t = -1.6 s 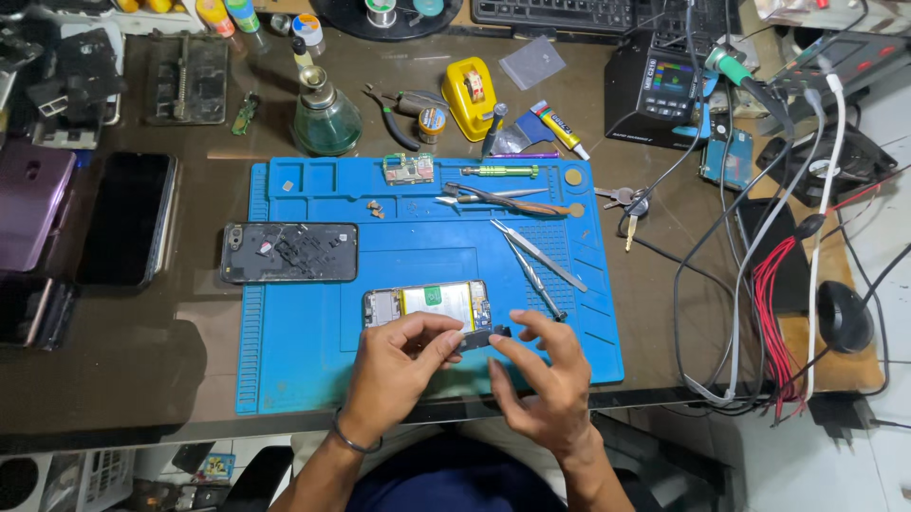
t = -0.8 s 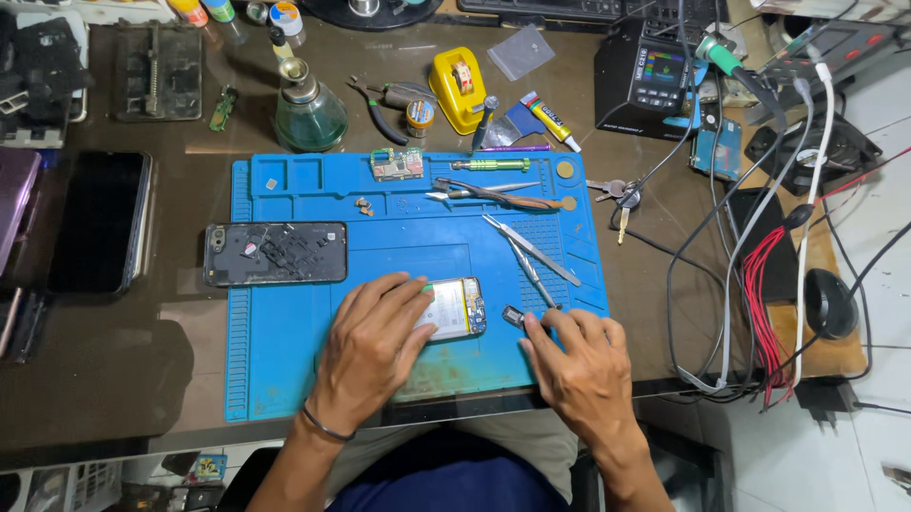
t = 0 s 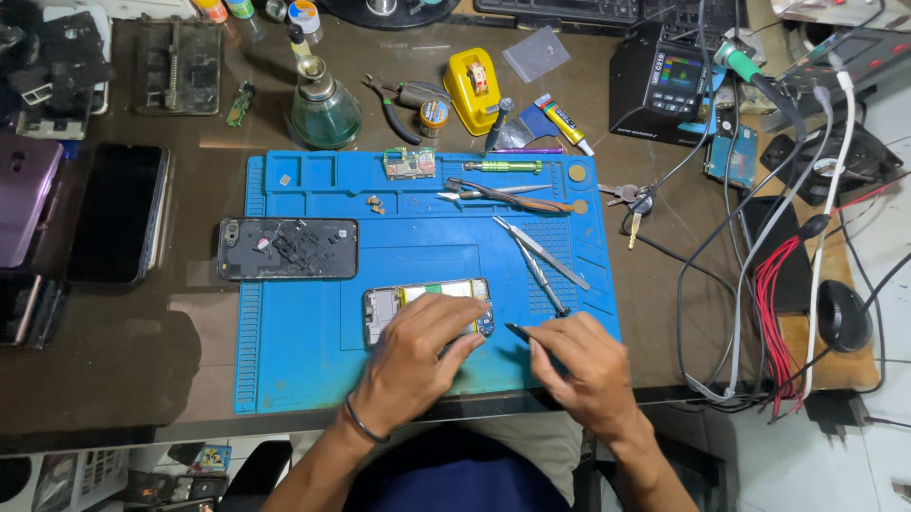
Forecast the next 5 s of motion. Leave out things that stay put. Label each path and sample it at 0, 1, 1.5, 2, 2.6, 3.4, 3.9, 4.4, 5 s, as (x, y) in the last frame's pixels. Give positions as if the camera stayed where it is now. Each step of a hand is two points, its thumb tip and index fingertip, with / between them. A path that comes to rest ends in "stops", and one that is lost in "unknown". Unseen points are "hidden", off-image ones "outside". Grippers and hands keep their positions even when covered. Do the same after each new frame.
small black phone speaker cover: (520, 333) (474, 326) (482, 306) stops
left hand: (484, 337)/(487, 309) (471, 334)/(473, 275) (464, 352)/(465, 280) (459, 347)/(468, 288) (466, 341)/(478, 306) (466, 337)/(481, 301) (466, 336)/(482, 297) (466, 334)/(483, 296) (453, 345)/(459, 290)
right hand: (530, 344)/(523, 332) (476, 387)/(472, 325) (483, 336)/(478, 286) (483, 341)/(478, 286) (484, 335)/(478, 283) (512, 330)/(491, 325) (506, 340)/(481, 336) (502, 341)/(489, 340) (542, 331)/(516, 315)

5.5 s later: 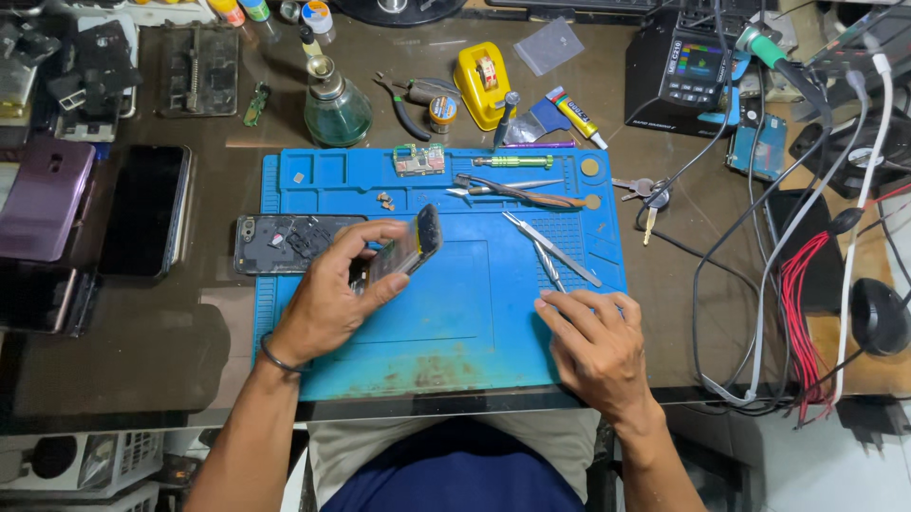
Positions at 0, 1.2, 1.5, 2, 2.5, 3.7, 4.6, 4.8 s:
opened phone with exposed battery: (396, 256) (435, 305) stops
small black phone speaker cover: (428, 229) (490, 298) stops
silver precision screwdriver: (549, 270) (591, 278) (545, 227) (470, 218) (551, 288) (563, 310) (545, 320) (537, 315)
left hand: (406, 281)/(402, 232) (467, 334)/(485, 302) (467, 333)/(481, 304) (461, 332)/(467, 299) (470, 303)/(467, 280) (491, 309)/(484, 303) (479, 337)/(471, 298) (479, 333)/(480, 301)
right hand: (564, 320)/(535, 305) (607, 284)/(613, 282) (538, 234)/(573, 195) (462, 218)/(472, 207) (575, 273)/(590, 266) (574, 304)/(595, 299) (531, 328)/(556, 300) (523, 325)/(545, 295)

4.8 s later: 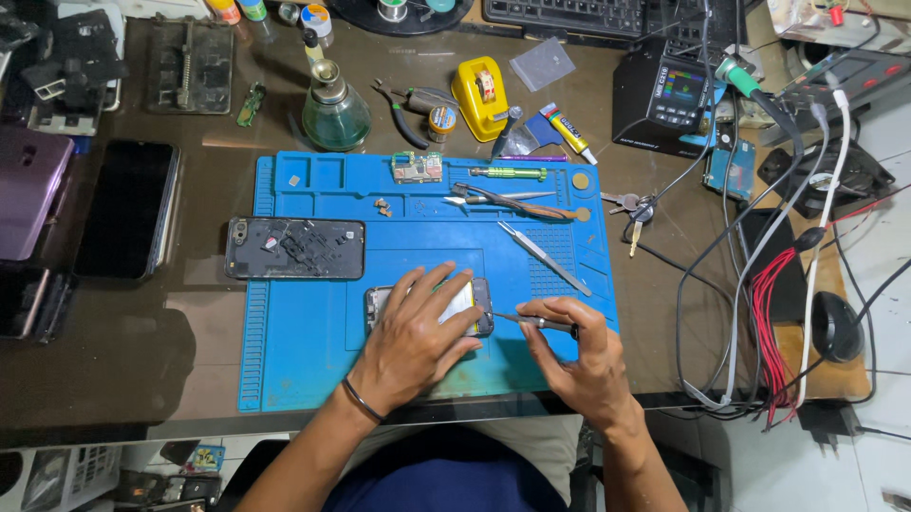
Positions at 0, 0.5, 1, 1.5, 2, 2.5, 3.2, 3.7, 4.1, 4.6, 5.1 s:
silver precision screwdriver: (541, 321) (492, 311) (494, 310) (496, 309) (497, 310) (518, 281) (483, 212) (549, 274) (549, 303) (551, 308) (562, 324)
left hand: (478, 339)/(480, 307) (479, 333)/(476, 312) (518, 318)/(493, 301) (471, 347)/(481, 286) (467, 342)/(470, 308) (468, 342)/(473, 316) (469, 343)/(467, 306) (470, 302)/(463, 261) (492, 304)/(486, 295) (495, 306)/(488, 303) (486, 300)/(477, 305)
right hand: (524, 331)/(548, 302) (491, 303)/(507, 310) (505, 308)/(522, 317) (508, 304)/(522, 315) (490, 325)/(486, 305) (507, 291)/(501, 263) (473, 221)/(480, 204) (552, 276)/(571, 257) (559, 306)/(573, 290) (558, 311)/(573, 293) (557, 331)/(581, 311)

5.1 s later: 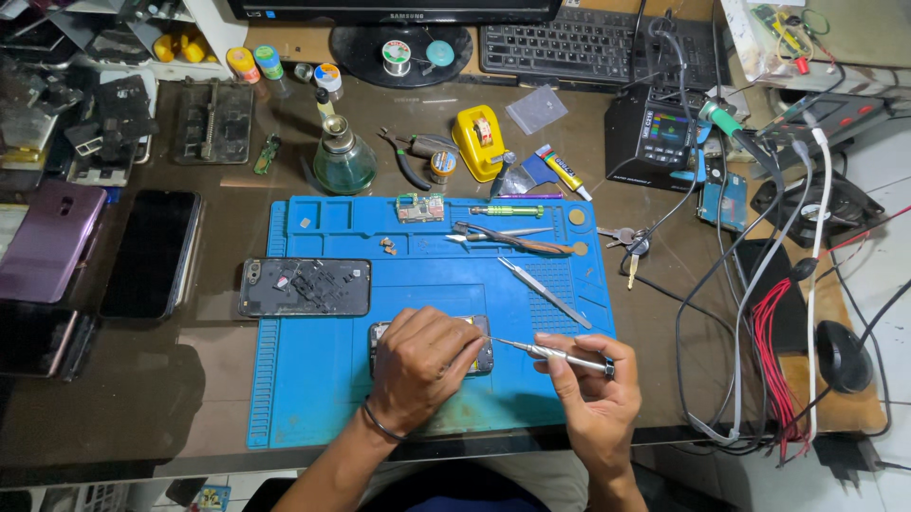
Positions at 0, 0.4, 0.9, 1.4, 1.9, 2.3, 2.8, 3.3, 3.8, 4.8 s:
silver precision screwdriver: (559, 357) (551, 360) (547, 367) (541, 363) (528, 358) (499, 341) (512, 345) (520, 348) (517, 351) (539, 358)
left hand: (485, 334)/(477, 339) (484, 332)/(474, 340) (485, 337)/(469, 344) (478, 363)/(476, 353) (484, 370)/(484, 358) (484, 372)/(481, 357) (490, 372)/(487, 361) (465, 348)/(471, 341) (465, 337)/(454, 339) (466, 338)/(467, 331)
right hand: (555, 364)/(578, 343) (542, 370)/(565, 349) (540, 379)/(558, 355) (534, 376)/(541, 348) (526, 368)/(525, 341) (488, 350)/(509, 326) (506, 354)/(514, 327) (505, 358)/(509, 326) (504, 361)/(499, 331) unknown

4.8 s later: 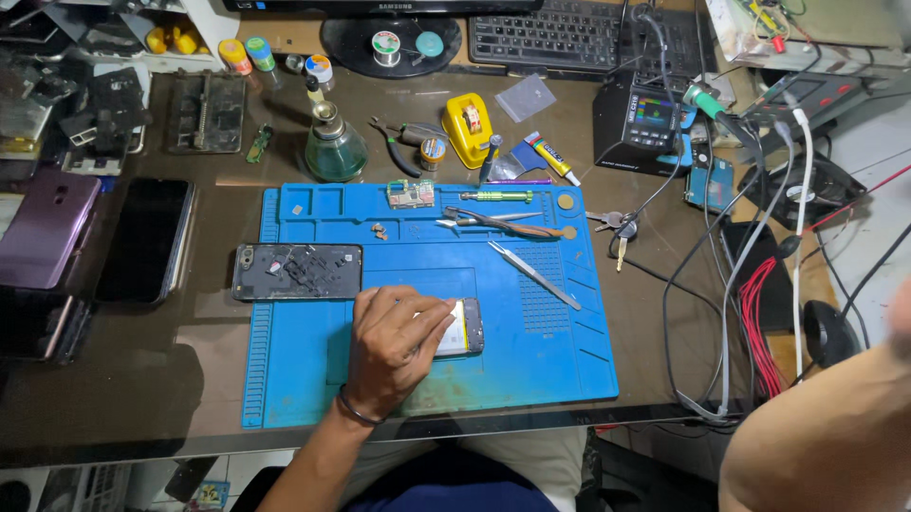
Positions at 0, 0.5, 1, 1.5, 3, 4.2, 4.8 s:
silver precision screwdriver: (524, 334) (535, 337) (539, 355) (536, 358) (482, 330) (478, 331) (486, 234)
left hand: (452, 316)/(453, 309) (465, 328)/(454, 325) (463, 333)/(465, 323) (465, 337)/(470, 331) (477, 349)/(466, 315) (507, 343)/(482, 325) (444, 359)/(446, 317)

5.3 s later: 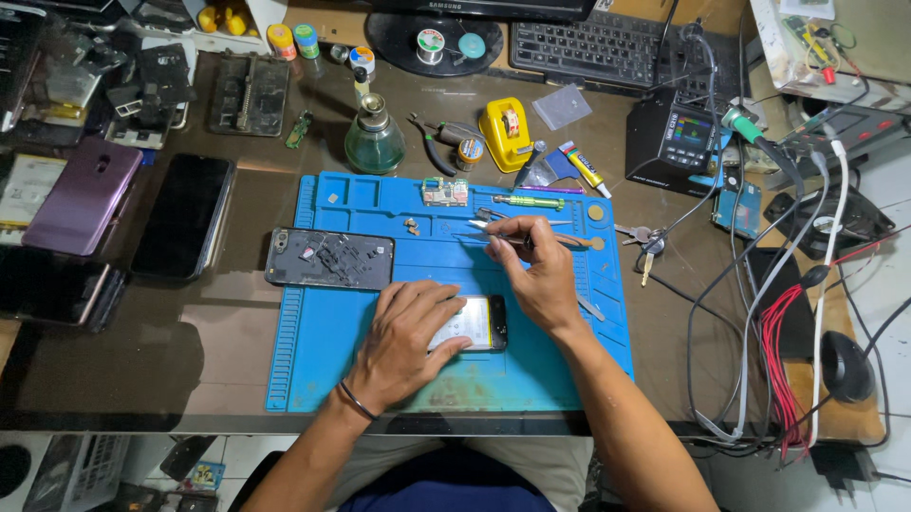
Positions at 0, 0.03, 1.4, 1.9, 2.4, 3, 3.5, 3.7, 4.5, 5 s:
silver precision screwdriver: (510, 242) (510, 241) (577, 357) (578, 364) (560, 363) (517, 339) (504, 342) (505, 341) (510, 339) (512, 336)
left hand: (466, 340)/(465, 303) (464, 335)/(461, 300) (511, 338)/(506, 336) (510, 344)/(507, 345) (501, 372)/(491, 346) (477, 352)/(478, 321) (482, 356)/(482, 322) (486, 353)/(485, 317) (506, 420)/(552, 403) (473, 354)/(478, 303)
right hand: (497, 239)/(503, 230) (499, 239)/(505, 231) (585, 366)/(600, 354) (583, 374)/(600, 355) (549, 375)/(572, 342) (515, 344)/(504, 319) (505, 338)/(522, 343) (495, 346)/(512, 339) (504, 347)/(508, 335) (506, 343)/(502, 329)

